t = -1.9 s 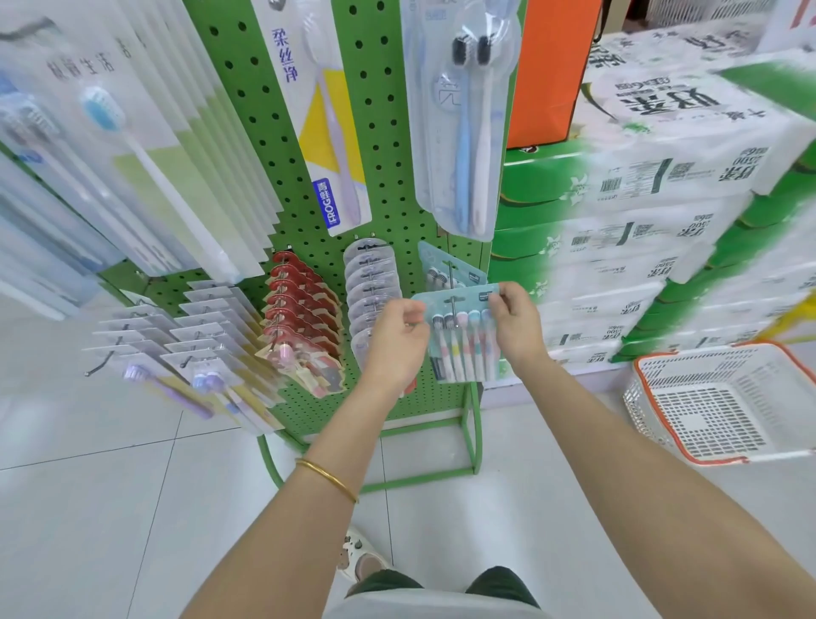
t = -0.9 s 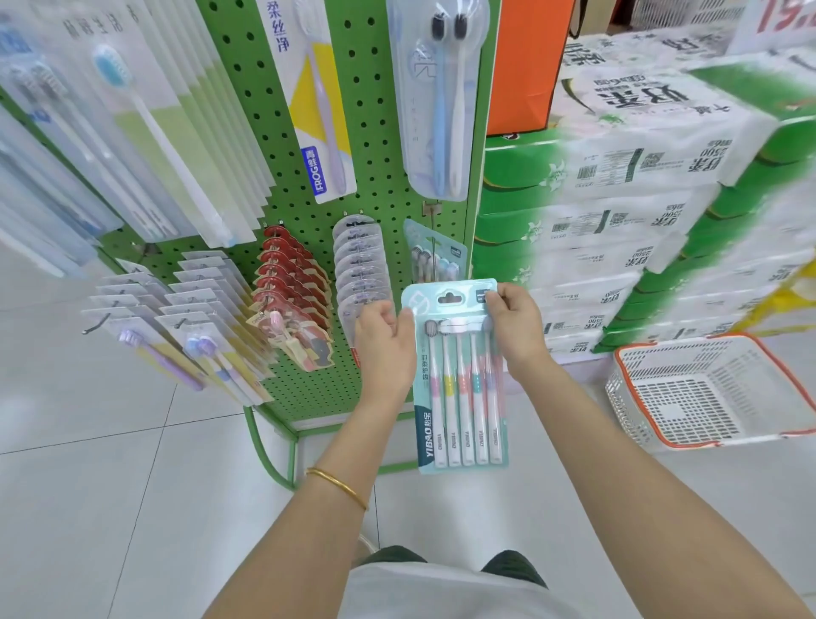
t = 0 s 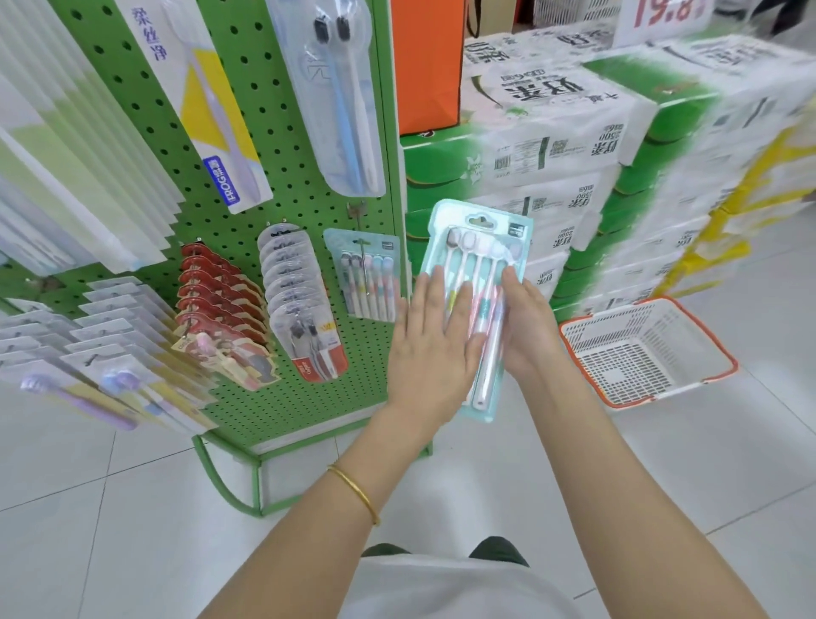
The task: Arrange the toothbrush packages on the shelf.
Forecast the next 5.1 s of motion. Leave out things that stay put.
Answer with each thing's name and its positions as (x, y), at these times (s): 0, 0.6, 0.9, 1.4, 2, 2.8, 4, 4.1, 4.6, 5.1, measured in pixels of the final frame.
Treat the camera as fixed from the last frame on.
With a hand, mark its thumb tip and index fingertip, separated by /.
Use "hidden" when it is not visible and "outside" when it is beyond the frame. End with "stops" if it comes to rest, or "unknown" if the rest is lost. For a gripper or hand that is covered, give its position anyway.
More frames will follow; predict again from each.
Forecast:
teal five-toothbrush pack: (469, 306) (481, 287) (476, 275) (445, 297) (410, 326) (421, 354) (379, 321) (377, 310) (376, 296) (379, 297)
left hand: (477, 331)/(458, 289) (456, 387)/(463, 295) (428, 346)/(449, 292) (439, 324)/(439, 314) (360, 251)/(371, 265) (398, 254)/(415, 274) (355, 333)/(340, 334) (359, 330)/(348, 332) (353, 314)/(350, 316) (348, 321)/(345, 323)
right hand: (500, 270)/(483, 272) (505, 267)/(492, 266) (507, 273)/(485, 272) (474, 298)/(463, 300) (446, 292)/(401, 321) (414, 339)/(395, 323) (405, 316)/(406, 314) (402, 306)/(404, 304) (390, 312)/(414, 263) (382, 307)/(382, 287)

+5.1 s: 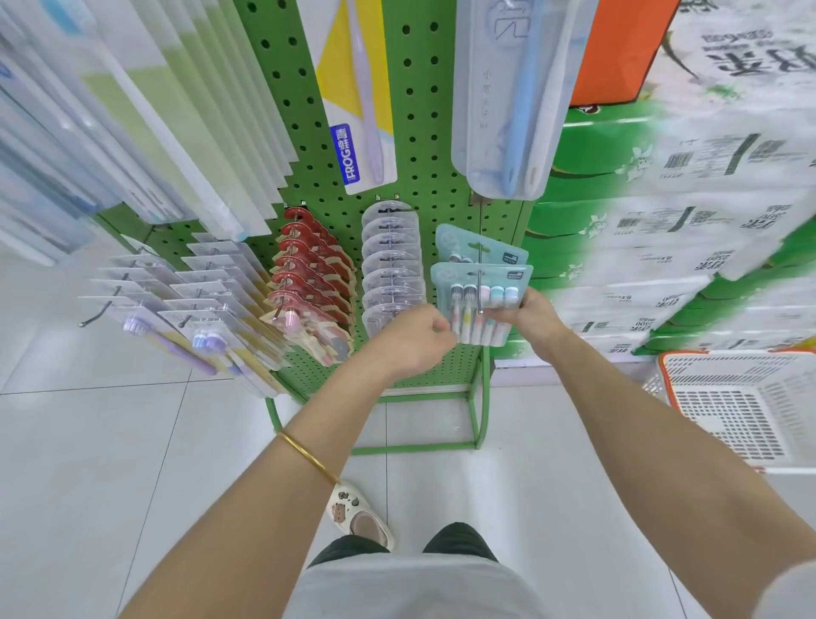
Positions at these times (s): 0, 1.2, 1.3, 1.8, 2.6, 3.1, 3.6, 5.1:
teal five-toothbrush pack: (481, 303) (522, 448) (527, 463) (522, 483) (491, 414) (490, 294) stops
teal five-toothbrush pack: (478, 248) (481, 373) (469, 381) (413, 346) (389, 321) (406, 317) (426, 327) (648, 353)
left hand: (450, 337)/(447, 340) (445, 343)/(458, 352) (464, 341)/(477, 353) (354, 296)/(381, 327) (313, 270)/(341, 309) (340, 249)/(362, 287) (364, 256)/(379, 288) (602, 470)/(663, 372)
right hand: (483, 315)/(487, 290) (514, 377)/(500, 359) (513, 378)/(502, 358) (519, 377)/(522, 364) (504, 351)/(515, 352) (498, 284)/(515, 275) (509, 295)/(538, 271) (746, 356)/(667, 338)

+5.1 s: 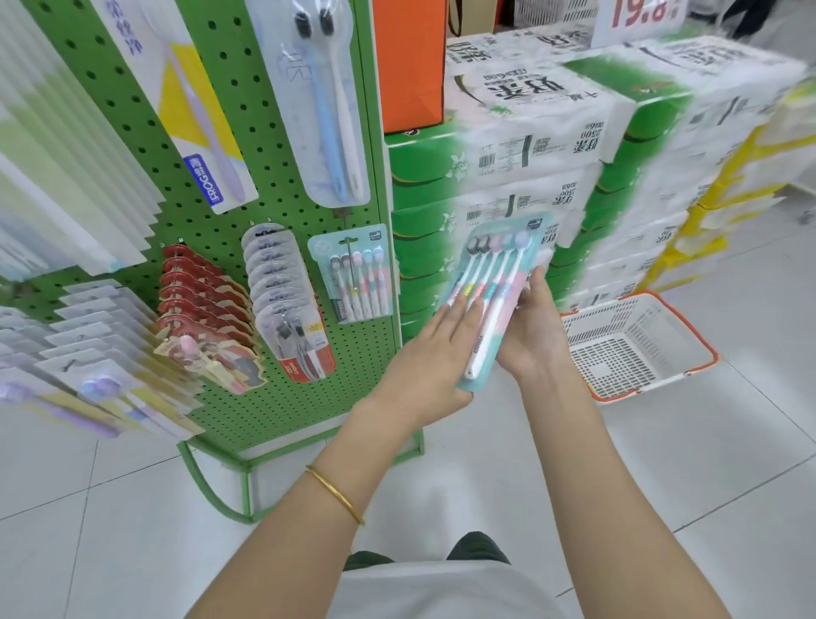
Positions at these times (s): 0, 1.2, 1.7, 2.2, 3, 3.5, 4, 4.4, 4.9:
teal five-toothbrush pack: (491, 296) (435, 320) (406, 345) (372, 342) (356, 285) (353, 276) (333, 281) stops
red and white Colgate twin pack: (296, 341) (296, 341) (296, 341) (296, 341) (296, 341) (296, 341) (296, 341) (274, 332) (269, 358)
left hand: (465, 380)/(481, 292) (400, 215)/(395, 246) (383, 265)/(403, 274) (316, 296)/(322, 286) (297, 277)/(310, 250) (300, 280)/(312, 246) (257, 362)/(264, 325) (242, 356)/(237, 321) (234, 351)/(232, 323)
right hand: (533, 270)/(487, 274) (466, 300)/(425, 316) (398, 332)/(408, 323) (391, 333)/(403, 334) (379, 295)/(391, 293) (374, 287)/(389, 286) (346, 362)/(353, 348) (319, 333)/(317, 311) (316, 332)/(311, 335)

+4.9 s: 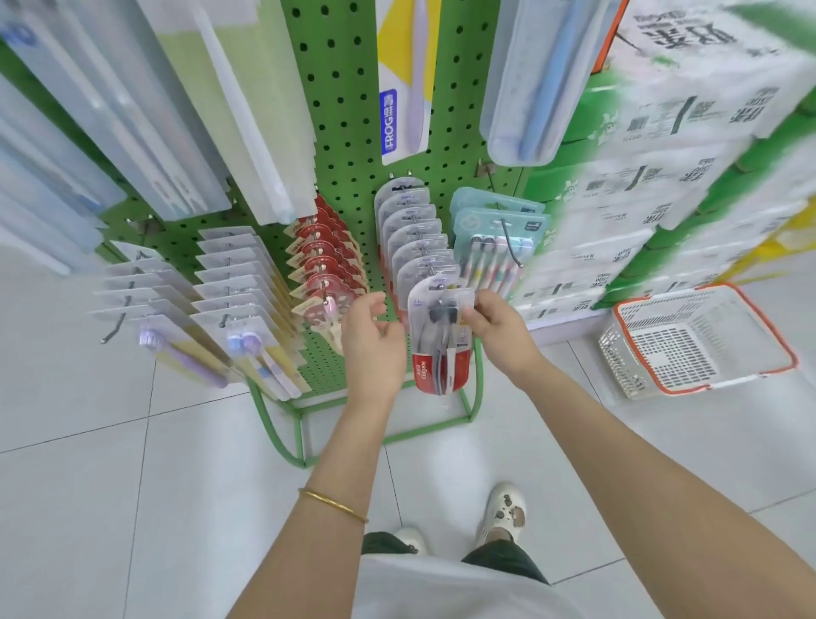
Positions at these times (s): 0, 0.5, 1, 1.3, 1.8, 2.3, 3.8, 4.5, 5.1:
red and white Colgate twin pack: (441, 337) (457, 405) (528, 393) (543, 388) (523, 391) (491, 418) (448, 347) (431, 309) (435, 304)
left hand: (387, 321)/(380, 290) (454, 340)/(430, 310) (533, 462)/(495, 350) (528, 480)/(498, 367) (506, 447)/(520, 428) (471, 347)/(469, 330) (393, 293)/(399, 276) (406, 264)/(412, 250) (412, 259)/(410, 258)
right hand: (464, 308)/(456, 310) (469, 329)/(466, 343) (556, 304)/(557, 323) (580, 306)/(573, 321) (528, 345)/(532, 323) (497, 367)/(494, 348) (416, 357)/(469, 334) (404, 326)/(458, 305) (411, 327)/(468, 298)

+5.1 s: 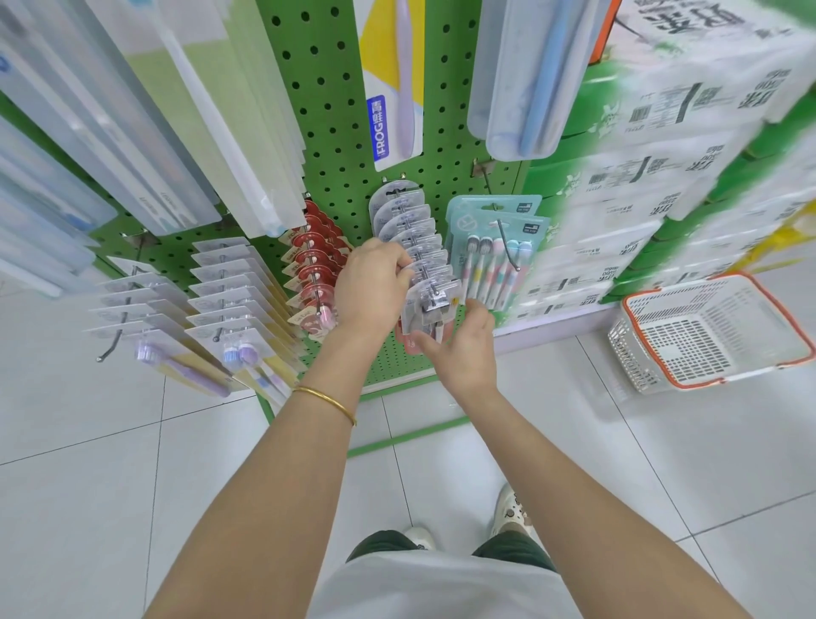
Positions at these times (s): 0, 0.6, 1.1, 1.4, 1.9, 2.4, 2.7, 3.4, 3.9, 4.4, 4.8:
red and white Colgate twin pack: (431, 310) (432, 309) (426, 313) (425, 275) stops
red and white Colgate twin pack: (430, 274) (403, 300) (389, 322) (391, 384) (461, 401) (529, 359) (557, 326) (536, 328) (479, 373) (481, 391) (468, 364)
left hand: (407, 264)/(405, 263) (380, 274)/(383, 277) (364, 319)/(357, 312) (365, 354)/(363, 351) (412, 304)/(426, 307) (550, 385)/(509, 326) (581, 443)/(541, 327) (528, 419)/(541, 404) (458, 287)/(456, 274) (452, 298)/(458, 290) (393, 293)/(398, 276)
right hand: (409, 333)/(467, 301) (401, 324)/(459, 294) (404, 345)/(462, 312) (424, 364)/(456, 333) (473, 367)/(468, 381) (564, 320)/(569, 337) (602, 299)/(601, 312) (560, 322)/(557, 311) (494, 358)/(479, 342) (495, 365)/(435, 343) (435, 355)/(476, 318)

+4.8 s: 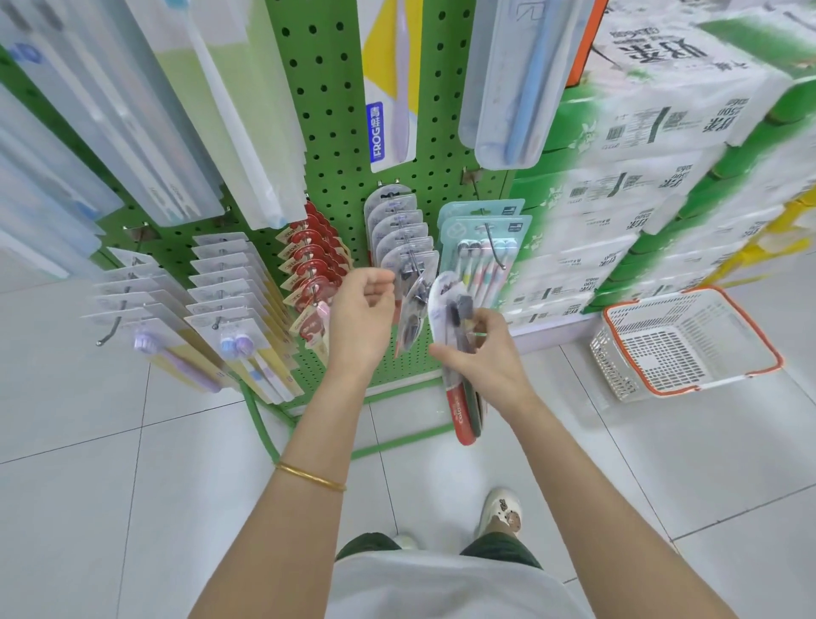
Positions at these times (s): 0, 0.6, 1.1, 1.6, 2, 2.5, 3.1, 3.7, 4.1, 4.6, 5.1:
red and white Colgate twin pack: (456, 357) (423, 328) (418, 301) (418, 303) (419, 301) (424, 305) (418, 313) stops
red and white Colgate twin pack: (407, 265) (407, 265) (407, 265) (407, 265) (407, 265) (397, 280) (381, 374) (465, 375) (509, 332) (551, 318) (517, 315)
left hand: (386, 286)/(392, 270) (370, 280)/(381, 258) (369, 257)/(383, 238) (391, 247)/(392, 242) (396, 244)/(390, 245) (368, 255)/(368, 258) (357, 329)/(350, 316) (415, 273)/(427, 280) (524, 348)/(486, 293) (509, 410)/(510, 320) (504, 388)/(507, 372)
right hand: (426, 346)/(464, 313) (392, 331)/(449, 305) (387, 312)/(438, 290) (386, 317)/(435, 294) (393, 319)/(447, 284) (395, 326)/(455, 287) (410, 352)/(461, 322) (483, 343)/(476, 350) (533, 309)/(534, 316) (594, 294)/(553, 297) (535, 321)/(535, 312)

